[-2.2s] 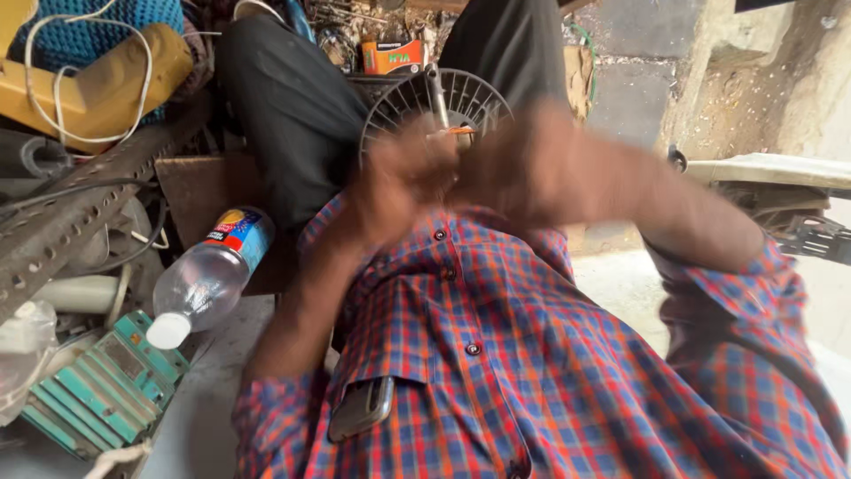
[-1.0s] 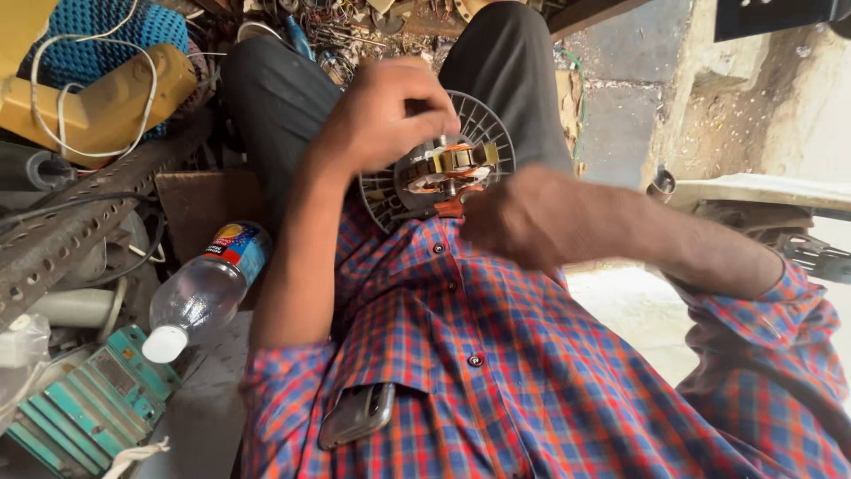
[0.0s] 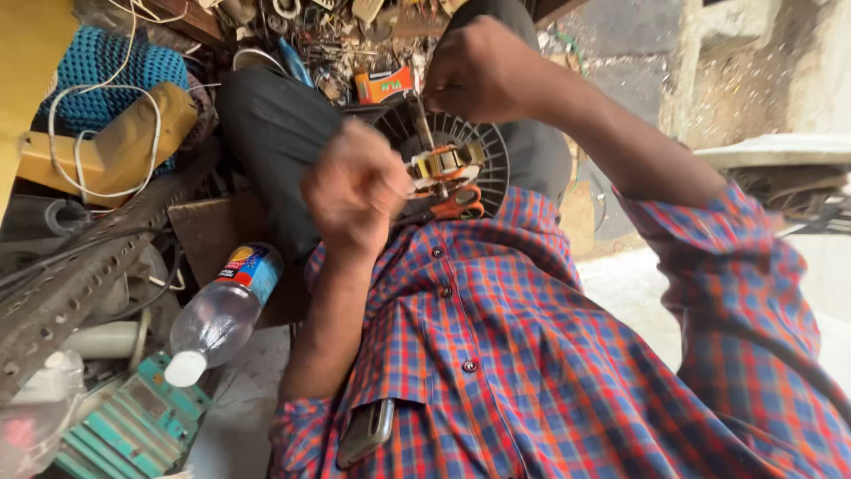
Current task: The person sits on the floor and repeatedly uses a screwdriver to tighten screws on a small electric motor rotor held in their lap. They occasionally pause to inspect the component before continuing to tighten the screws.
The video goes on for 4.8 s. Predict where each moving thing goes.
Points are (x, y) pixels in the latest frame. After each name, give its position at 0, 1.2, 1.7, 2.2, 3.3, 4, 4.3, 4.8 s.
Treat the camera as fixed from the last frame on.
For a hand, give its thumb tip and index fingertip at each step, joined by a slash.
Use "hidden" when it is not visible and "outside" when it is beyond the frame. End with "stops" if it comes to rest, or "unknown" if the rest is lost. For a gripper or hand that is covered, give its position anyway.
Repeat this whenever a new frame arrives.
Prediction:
left hand: (418, 154)/(410, 156) (455, 200)/(451, 186) (455, 116)/(440, 107) (430, 113)/(413, 115) (440, 192)/(433, 193) (448, 199)/(439, 190) (452, 117)/(431, 118) (424, 176)/(416, 172)
right hand: (442, 99)/(435, 94) (492, 203)/(477, 191) (486, 164)/(479, 163) (459, 66)/(458, 61) (455, 162)/(442, 161) (460, 155)/(442, 147) (491, 91)/(490, 88) (437, 117)/(435, 108)

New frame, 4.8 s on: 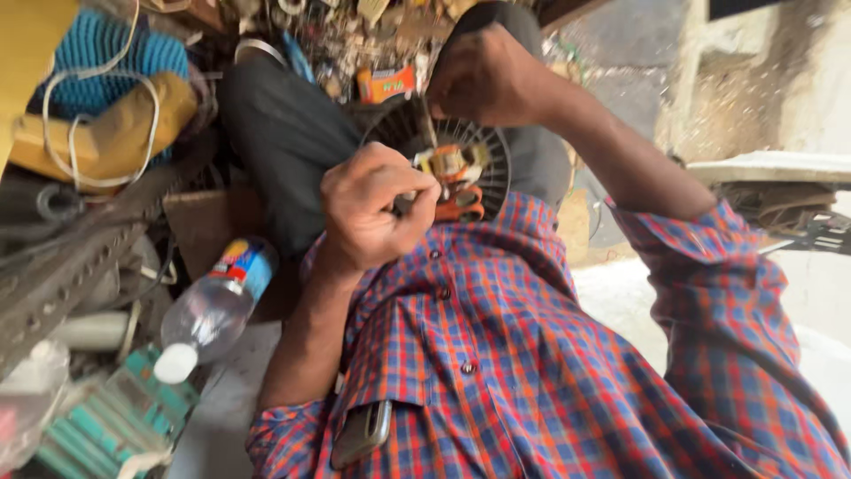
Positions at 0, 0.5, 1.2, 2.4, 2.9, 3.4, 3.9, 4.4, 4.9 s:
small motor rotor with copper windings and shaft: (447, 162) (455, 153) (441, 161) (453, 146) (439, 152) (442, 163) (449, 155) (437, 154) (442, 160)
left hand: (432, 176)/(424, 171) (447, 165)/(442, 154) (452, 111)/(425, 109) (434, 130)/(425, 134) (457, 183)/(453, 162) (470, 115)/(455, 104) (426, 150)/(418, 148) (447, 193)/(443, 185) (451, 110)/(439, 103)
right hand: (446, 117)/(445, 108) (484, 231)/(480, 223) (541, 8)/(541, 16) (466, 88)/(466, 75) (499, 226)/(483, 213) (498, 121)/(491, 113) (471, 87)/(468, 85) (475, 198)/(468, 189) (499, 192)/(497, 187)

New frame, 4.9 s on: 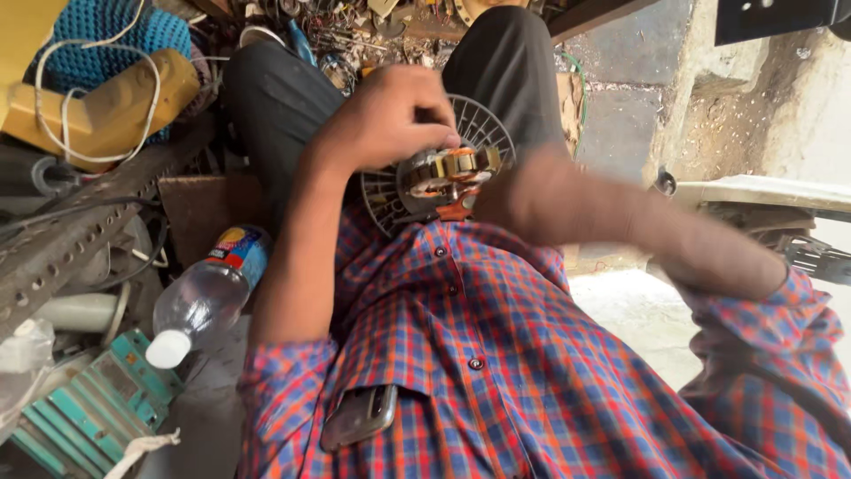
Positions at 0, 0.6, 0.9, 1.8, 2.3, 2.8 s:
left hand: (463, 121)/(451, 114) (476, 132)/(462, 121) (449, 207)/(448, 204) (468, 125)/(450, 125) (448, 209)/(444, 207) (475, 215)/(475, 191)
right hand: (503, 204)/(501, 198) (500, 156)/(497, 154) (479, 158)/(466, 155) (492, 99)/(493, 97) (458, 123)/(454, 120) (482, 138)/(486, 126)

